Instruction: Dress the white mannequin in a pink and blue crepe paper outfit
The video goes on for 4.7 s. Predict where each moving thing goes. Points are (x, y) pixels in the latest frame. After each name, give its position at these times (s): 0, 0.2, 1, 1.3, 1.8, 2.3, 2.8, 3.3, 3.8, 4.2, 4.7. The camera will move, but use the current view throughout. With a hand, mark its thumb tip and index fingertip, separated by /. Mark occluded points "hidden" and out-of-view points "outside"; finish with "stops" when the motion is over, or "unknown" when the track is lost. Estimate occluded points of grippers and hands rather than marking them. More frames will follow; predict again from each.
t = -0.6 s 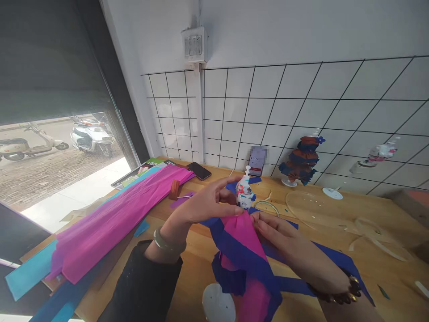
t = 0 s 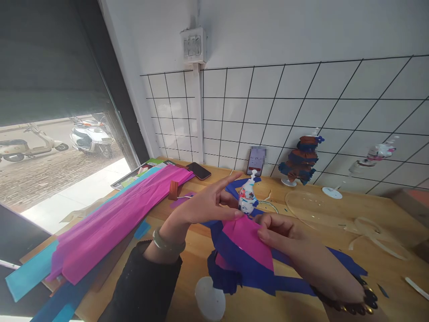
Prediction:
white mannequin on round stand with paper skirt: (231, 243) (232, 242) (243, 235) (243, 236) (244, 236) (244, 237) (244, 239) (244, 239) (244, 240) (244, 239) (242, 234)
pink crepe paper piece with blue border: (246, 244) (250, 249) (259, 246) (260, 246) (259, 247) (262, 249) (261, 249) (262, 253) (262, 253) (259, 250) (251, 227)
left hand: (244, 216)/(241, 172) (244, 216)/(241, 172) (252, 219)/(261, 199) (256, 224)/(265, 200) (258, 222)/(265, 200) (257, 222)/(263, 201) (258, 226)/(261, 202) (258, 227)/(266, 199) (259, 226)/(263, 204) (263, 226)/(266, 205) (254, 207)/(257, 198)
right hand: (254, 230)/(263, 241) (255, 233)/(267, 248) (257, 222)/(253, 223) (259, 222)/(254, 224) (258, 223)/(256, 228) (261, 224)/(258, 230) (265, 226)/(259, 229) (264, 227)/(256, 233) (261, 223)/(261, 231) (262, 223)/(263, 231) (257, 230)/(258, 209)

